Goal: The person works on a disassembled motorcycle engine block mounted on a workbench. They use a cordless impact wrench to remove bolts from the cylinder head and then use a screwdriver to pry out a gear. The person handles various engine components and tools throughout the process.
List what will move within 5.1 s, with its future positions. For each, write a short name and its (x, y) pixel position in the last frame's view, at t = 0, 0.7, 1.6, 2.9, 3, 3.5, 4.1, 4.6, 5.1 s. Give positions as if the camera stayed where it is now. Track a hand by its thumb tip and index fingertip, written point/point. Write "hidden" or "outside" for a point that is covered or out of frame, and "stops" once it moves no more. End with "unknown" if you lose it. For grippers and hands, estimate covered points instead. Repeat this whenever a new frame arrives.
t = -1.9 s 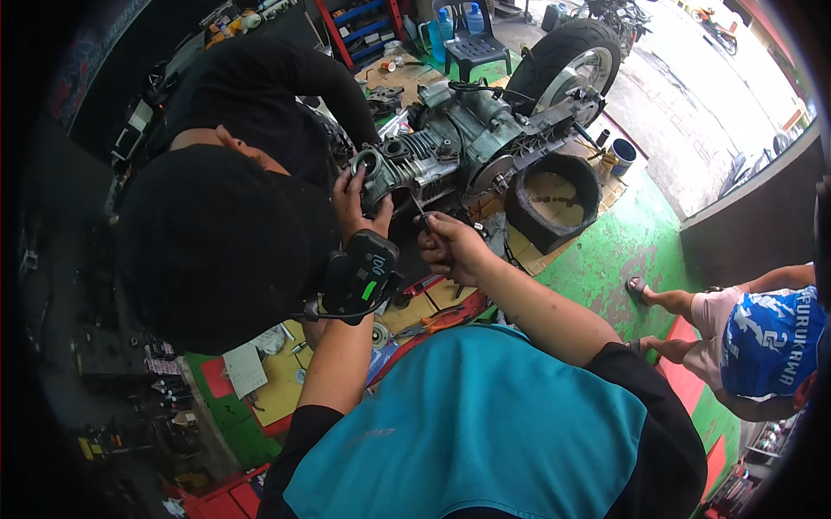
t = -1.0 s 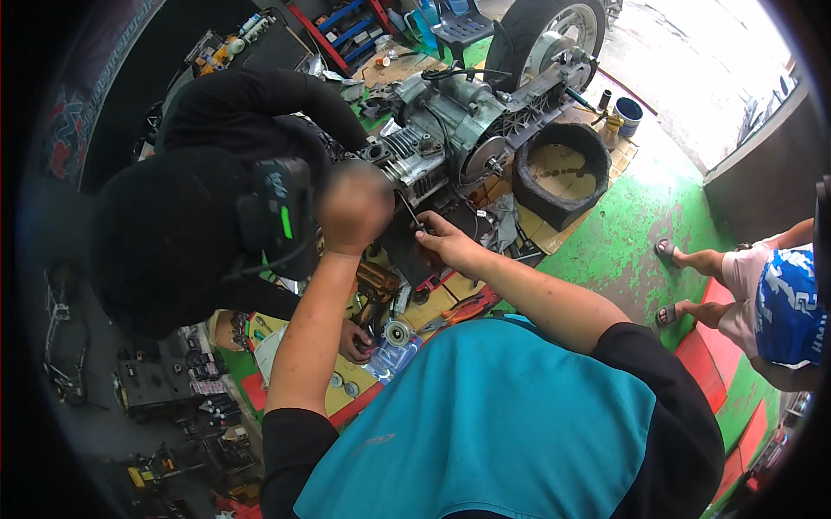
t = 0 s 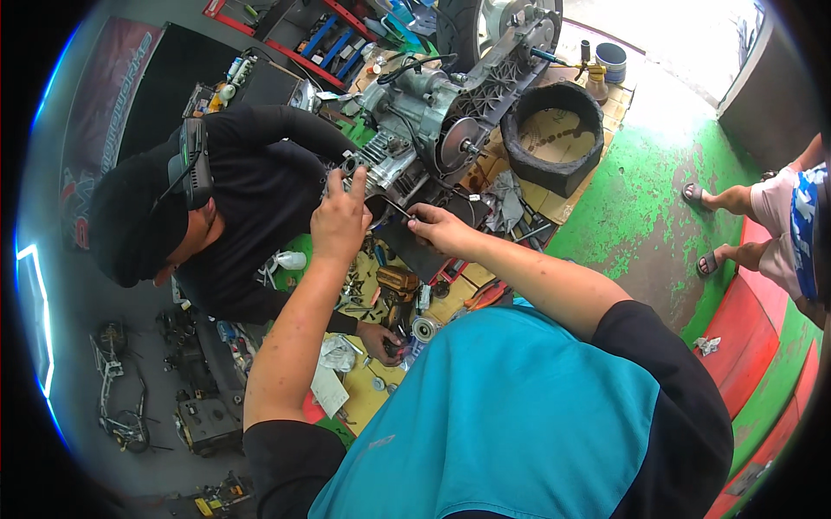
left hand: (361, 209)/(359, 168) (360, 208)/(358, 172) (360, 221)/(337, 206) (373, 222)/(342, 210) (373, 222)/(342, 209) (367, 220)/(341, 207) stops
right hand: (406, 222)/(402, 221) (404, 227)/(404, 230) (407, 240)/(403, 239) (405, 236)/(406, 222) (404, 236)/(404, 223) (412, 231)/(416, 223) (415, 220)/(409, 203) stops

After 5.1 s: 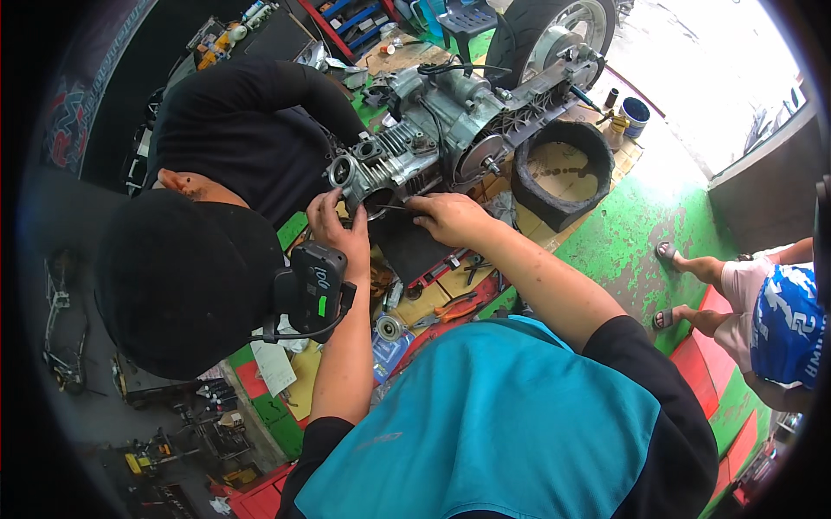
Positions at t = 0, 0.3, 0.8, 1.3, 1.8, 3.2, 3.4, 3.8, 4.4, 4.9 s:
red-handled screwdriver: (413, 210) (415, 218) (418, 238) (424, 234) (429, 231) stops
timing chain: hidden hidden hidden hidden hidden (374, 214) (374, 208) (370, 201) stops
left hand: (357, 207)/(339, 190) (357, 207)/(344, 191) (383, 245)/(377, 239) (398, 268)/(398, 267) (376, 236)/(368, 226) (362, 228)/(354, 224) (359, 217)/(335, 207) (363, 214)/(338, 199) (364, 217)/(362, 208) (368, 214)/(362, 204)
right hand: (417, 222)/(409, 204) (417, 228)/(410, 210) (422, 253)/(418, 237) (467, 264)/(453, 244) (448, 258)/(436, 245) (422, 204)/(398, 196) (405, 188)/(374, 171) (387, 169)/(362, 151) (381, 178)/(368, 182) (378, 182)/(372, 176)

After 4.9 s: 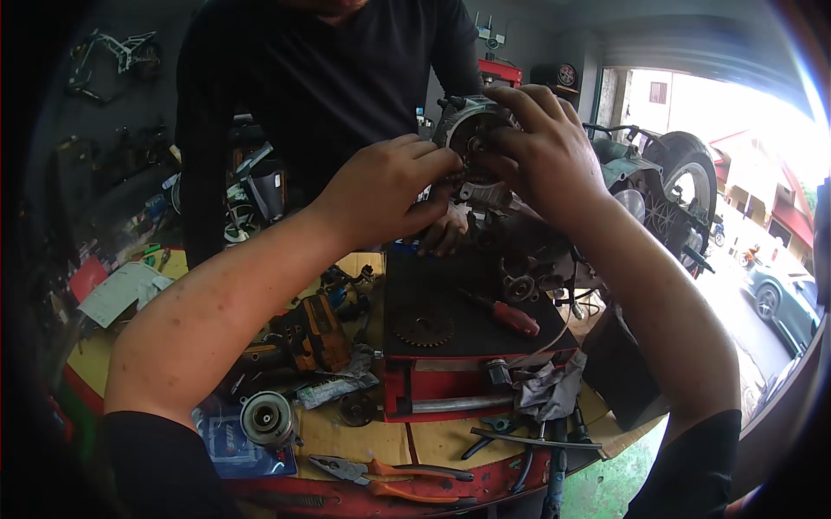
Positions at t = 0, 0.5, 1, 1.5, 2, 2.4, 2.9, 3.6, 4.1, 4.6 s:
timing chain: (470, 174) (473, 174) (471, 173) (473, 173) (474, 174) (473, 173) (470, 177) (465, 181) (459, 187) (452, 185)
left hand: (439, 194)/(451, 165) (440, 196)/(450, 170) (439, 193)/(454, 167) (440, 195)/(451, 169) (439, 196)/(449, 170) (436, 194)/(449, 167) (440, 192)/(448, 162) (449, 180)/(458, 149) (455, 163)/(458, 143) (466, 153)/(464, 134)
right hand: (494, 158)/(495, 143) (496, 163)/(490, 141) (495, 158)/(483, 138) (504, 158)/(478, 139) (501, 151)/(481, 134) (501, 153)/(480, 138) (512, 152)/(491, 128) (499, 152)/(482, 130) (496, 157)/(477, 134) (495, 156)/(486, 144)

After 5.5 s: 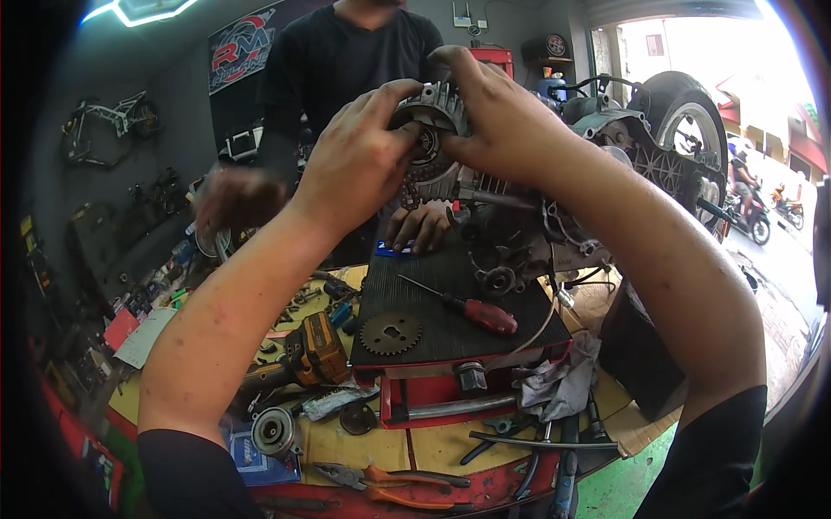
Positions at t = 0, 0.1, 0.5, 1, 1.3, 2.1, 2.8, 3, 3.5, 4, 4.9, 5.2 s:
left hand: (407, 147)/(417, 126) (407, 147)/(417, 125) (410, 151)/(405, 125) (414, 154)/(403, 132) (412, 155)/(407, 134) (410, 160)/(396, 103) (388, 106)/(423, 89) (384, 107)/(422, 88) (379, 100)/(427, 91) stops
right hand: (447, 136)/(439, 72) (447, 140)/(439, 73) (447, 137)/(442, 74) (449, 138)/(443, 79) (450, 138)/(444, 80) (450, 137)/(448, 79) (444, 138)/(458, 83) (445, 137)/(463, 91) (446, 135)/(473, 101) stops

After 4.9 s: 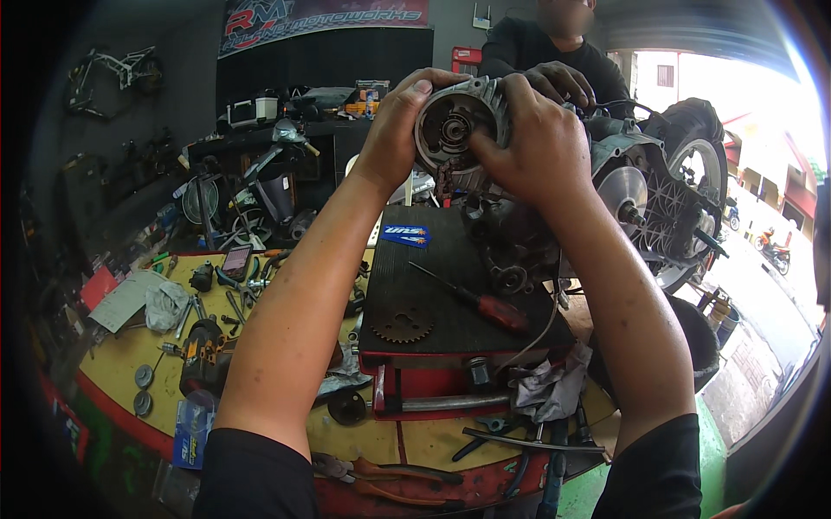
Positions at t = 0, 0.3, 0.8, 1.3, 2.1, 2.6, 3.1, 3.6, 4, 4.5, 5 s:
left hand: (422, 80)/(465, 84) (421, 81)/(466, 85) (418, 79)/(465, 79) (418, 85)/(466, 80) (416, 85)/(466, 80) (416, 84)/(466, 79) (416, 84)/(466, 80) (418, 84)/(467, 81) (417, 84)/(467, 79) (417, 84)/(464, 81) (436, 70)/(478, 76)

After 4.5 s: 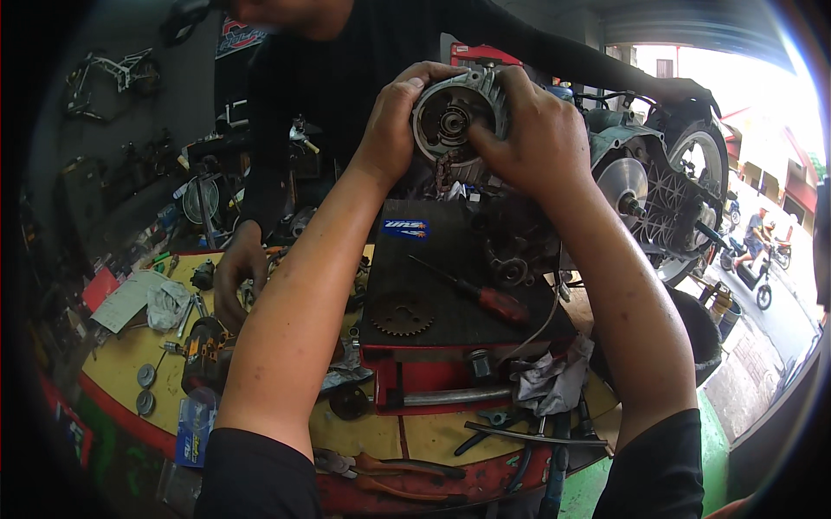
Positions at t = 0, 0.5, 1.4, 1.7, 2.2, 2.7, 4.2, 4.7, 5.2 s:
left hand: (414, 77)/(461, 74) (433, 64)/(475, 69) (423, 59)/(468, 70) (422, 61)/(468, 70) (409, 68)/(454, 70) (414, 72)/(460, 73) stops
right hand: (476, 123)/(509, 93) (487, 122)/(515, 80) (490, 113)/(517, 83) (485, 119)/(514, 83) (475, 126)/(504, 62) (475, 123)/(507, 91) (476, 124)/(507, 92) (477, 129)/(502, 83) (479, 131)/(508, 95)

